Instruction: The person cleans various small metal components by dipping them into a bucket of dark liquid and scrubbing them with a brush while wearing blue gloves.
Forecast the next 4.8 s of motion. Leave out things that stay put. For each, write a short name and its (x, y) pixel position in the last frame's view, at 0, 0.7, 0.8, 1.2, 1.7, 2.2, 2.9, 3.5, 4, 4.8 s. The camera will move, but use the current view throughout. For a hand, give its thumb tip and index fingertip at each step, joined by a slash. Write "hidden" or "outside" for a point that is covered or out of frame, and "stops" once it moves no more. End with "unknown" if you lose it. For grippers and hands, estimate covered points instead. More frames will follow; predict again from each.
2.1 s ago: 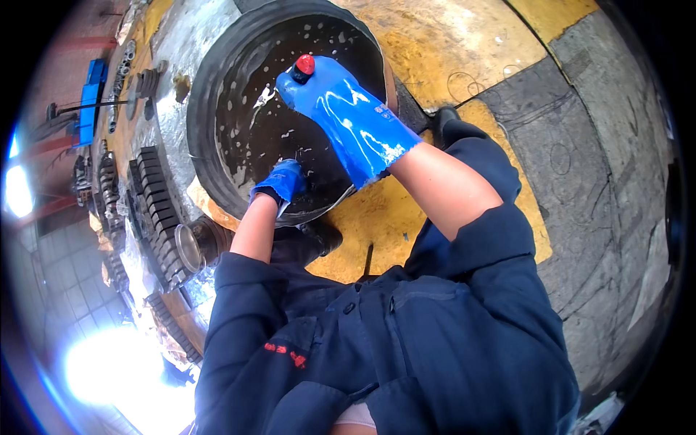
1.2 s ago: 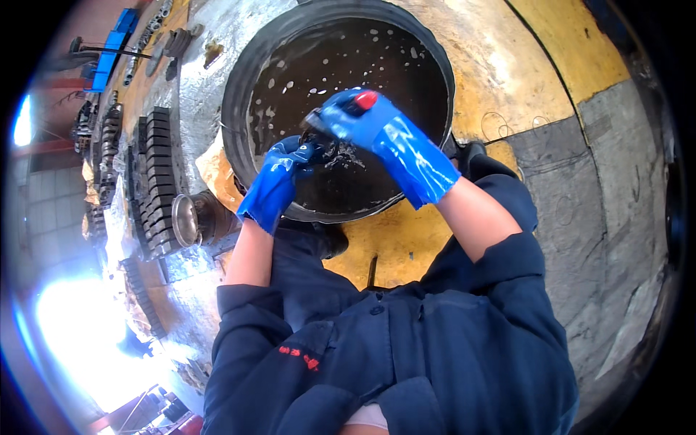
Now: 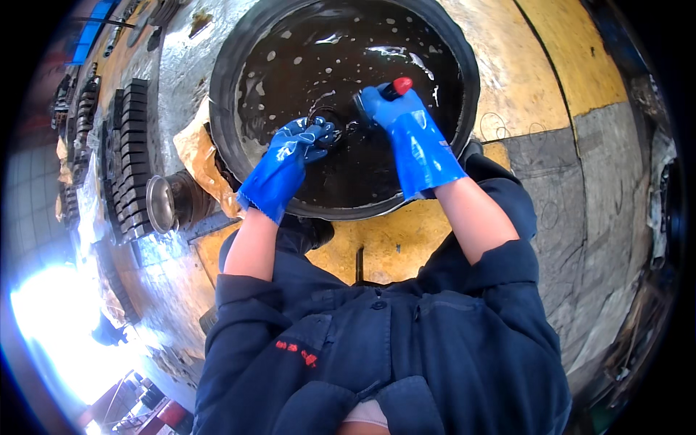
brush with red-tipped black handle: (380, 98) (346, 131) (351, 122) (369, 109) (366, 112) (353, 136) (339, 120) (359, 111) (336, 124) (370, 113)
dark metal ring: (326, 127) (314, 121) (318, 124) (321, 118) (333, 114) (330, 134) (314, 119) (325, 118) (311, 119) (313, 104)
left hand: (318, 126)/(324, 123) (301, 123)/(313, 118) (303, 125)/(315, 120) (308, 115)/(315, 114) (312, 109)/(327, 109) (319, 121)/(334, 126) (315, 123)/(322, 121) (320, 120)/(318, 114) (304, 119)/(313, 119) (302, 109)/(307, 103)
right hand: (366, 91)/(373, 106) (336, 135)/(337, 128) (344, 123)/(347, 120) (352, 110)/(355, 117) (341, 116)/(346, 121) (344, 136)/(346, 136) (337, 122)/(337, 118) (347, 107)/(350, 115) (324, 126)/(320, 116) (352, 105)/(361, 115)

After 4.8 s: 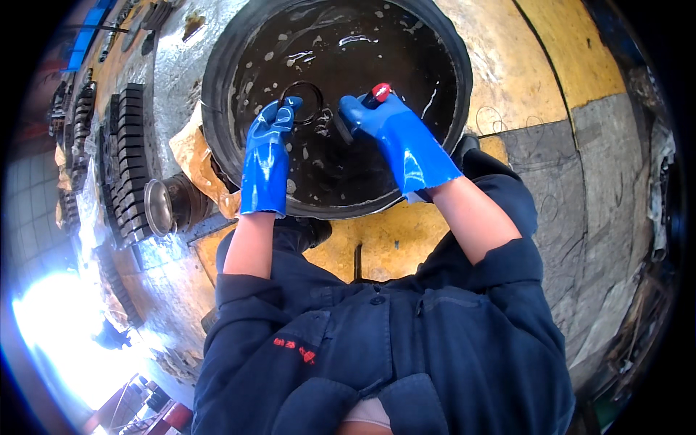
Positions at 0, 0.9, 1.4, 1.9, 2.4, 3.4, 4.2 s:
brush with red-tipped black handle: (360, 110) (366, 103) (343, 107) (352, 109) (336, 100) (334, 124) (330, 135)
dark metal ring: (301, 103) (312, 123) (310, 118) (308, 111) (306, 118) stops
left hand: (290, 109)/(295, 103) (302, 118)/(311, 118) (304, 115)/(310, 117) (305, 113)/(305, 107) (297, 114)/(301, 110) (303, 117)/(306, 116) (300, 115)/(307, 114)
right hand: (341, 103)/(351, 112) (357, 105)/(366, 102) (334, 112)/(337, 107) (341, 101)/(347, 110) (323, 101)/(322, 101) (325, 121)/(335, 115) (328, 137)/(333, 132)

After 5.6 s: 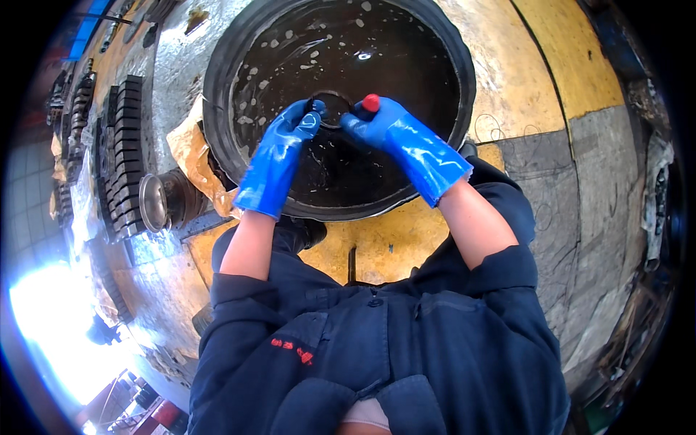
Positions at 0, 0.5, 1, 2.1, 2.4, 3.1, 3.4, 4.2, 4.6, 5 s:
brush with red-tipped black handle: (362, 111) (368, 109) (348, 100) (367, 106) (356, 105) (342, 124) (352, 113) (381, 89) stops
dark metal ring: (331, 111) (312, 121) (319, 116) (308, 108) (317, 111) (312, 117) (307, 111) (325, 92) (304, 98) (167, 133)
left hand: (314, 113)/(317, 104) (305, 122)/(314, 118) (314, 117)/(319, 114) (304, 110)/(305, 106) (314, 116)/(315, 108) (311, 120)/(316, 119) (303, 113)/(310, 114) (323, 118)/(331, 105) (294, 111)/(291, 97) (171, 133)/(173, 127)
right hand: (343, 124)/(351, 125) (358, 113)/(369, 109) (338, 101)/(338, 99) (348, 103)/(355, 109) (339, 104)/(346, 111) (338, 122)/(341, 114) (338, 112)/(344, 123) (362, 86)/(363, 83) stops

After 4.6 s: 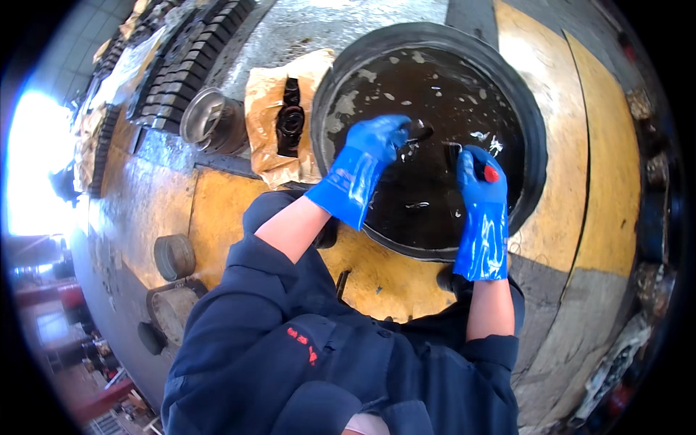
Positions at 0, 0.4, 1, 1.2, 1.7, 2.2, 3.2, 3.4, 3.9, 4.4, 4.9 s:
brush with red-tipped black handle: (473, 165) (470, 168) (475, 159) (489, 154) (495, 150) (500, 154) (423, 164) (411, 171) (409, 165) (440, 172) (432, 162)
dark metal ring: (415, 132) (285, 69) hidden hidden hidden hidden hidden hidden hidden hidden hidden
dark metal ring: hidden hidden hidden hidden hidden hidden (387, 155) (395, 154) (387, 146) (397, 148) (403, 153)
left hand: (402, 136)/(405, 123) (291, 72)/(291, 69) (385, 111)/(381, 97) (415, 172)/(410, 136) (399, 197)/(407, 185) (399, 202)/(404, 192) (396, 156)/(401, 155) (401, 161)/(408, 157) (394, 150)/(397, 149) (394, 146)/(392, 146) (399, 153)/(401, 152)
right hand: (463, 155)/(465, 152) (461, 158)/(463, 154) (467, 151)/(466, 149) (484, 145)/(482, 143) (499, 148)/(494, 150) (499, 150)/(493, 149) (419, 165)/(417, 154) (405, 165)/(408, 157) (407, 157)/(413, 154) (430, 167)/(434, 174) (428, 159)/(430, 159)

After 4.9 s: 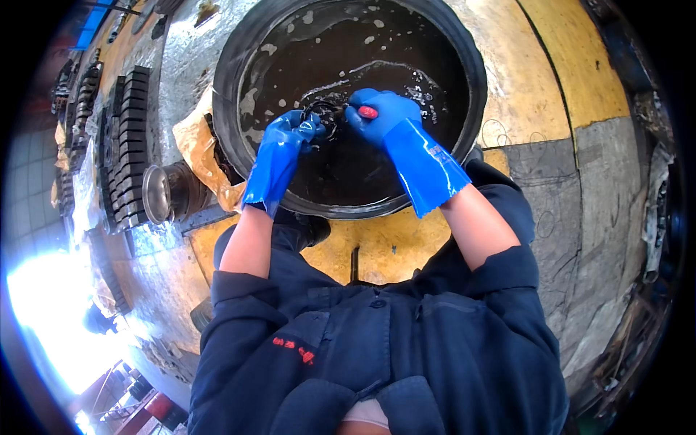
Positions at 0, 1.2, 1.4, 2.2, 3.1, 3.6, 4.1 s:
brush with red-tipped black handle: (351, 111) (365, 113) (358, 129) (359, 108) (374, 112) (356, 111) (367, 113)
dark metal ring: (322, 120) (336, 111) (347, 124) (321, 116) (317, 117) (321, 115) (322, 108)
left hand: (316, 123)/(321, 120) (326, 115)/(326, 100) (343, 136)/(346, 118) (320, 114)/(325, 111) (312, 110)/(315, 110) (317, 110)/(321, 108) (318, 107)/(319, 102)
right hand: (345, 111)/(349, 108) (353, 125)/(357, 121) (366, 130)/(361, 125) (351, 112)/(358, 111) (361, 114)/(373, 116) (345, 114)/(349, 110) (355, 106)/(359, 122)

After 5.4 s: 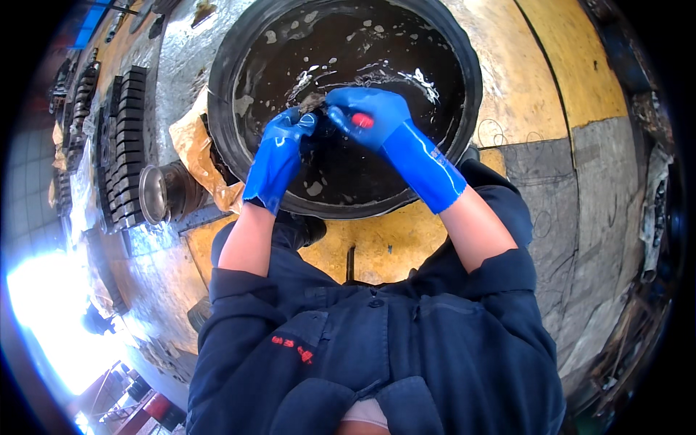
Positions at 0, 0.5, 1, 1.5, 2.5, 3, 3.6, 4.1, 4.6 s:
brush with red-tipped black handle: (339, 112) (357, 97) (370, 112) (359, 112) (336, 126) (367, 111) (350, 127) (336, 116) (347, 102)
dark metal ring: (312, 120) (317, 112) (314, 112) (326, 113) (313, 118) (327, 104) (325, 125) (306, 107) (314, 121)
left hand: (314, 116)/(321, 114) (312, 110)/(316, 108) (312, 109)/(312, 110) (319, 116)/(319, 109) (315, 114)/(317, 117) (305, 108)/(317, 105) (314, 120)/(328, 118) (295, 125)/(304, 115) (312, 122)/(319, 115)
right hand: (330, 111)/(328, 103) (344, 98)/(344, 96) (352, 113)/(360, 117) (346, 108)/(344, 119) (333, 130)/(338, 124) (344, 111)/(353, 119) (353, 134)/(345, 121) (332, 117)/(328, 113) (340, 98)/(335, 95)

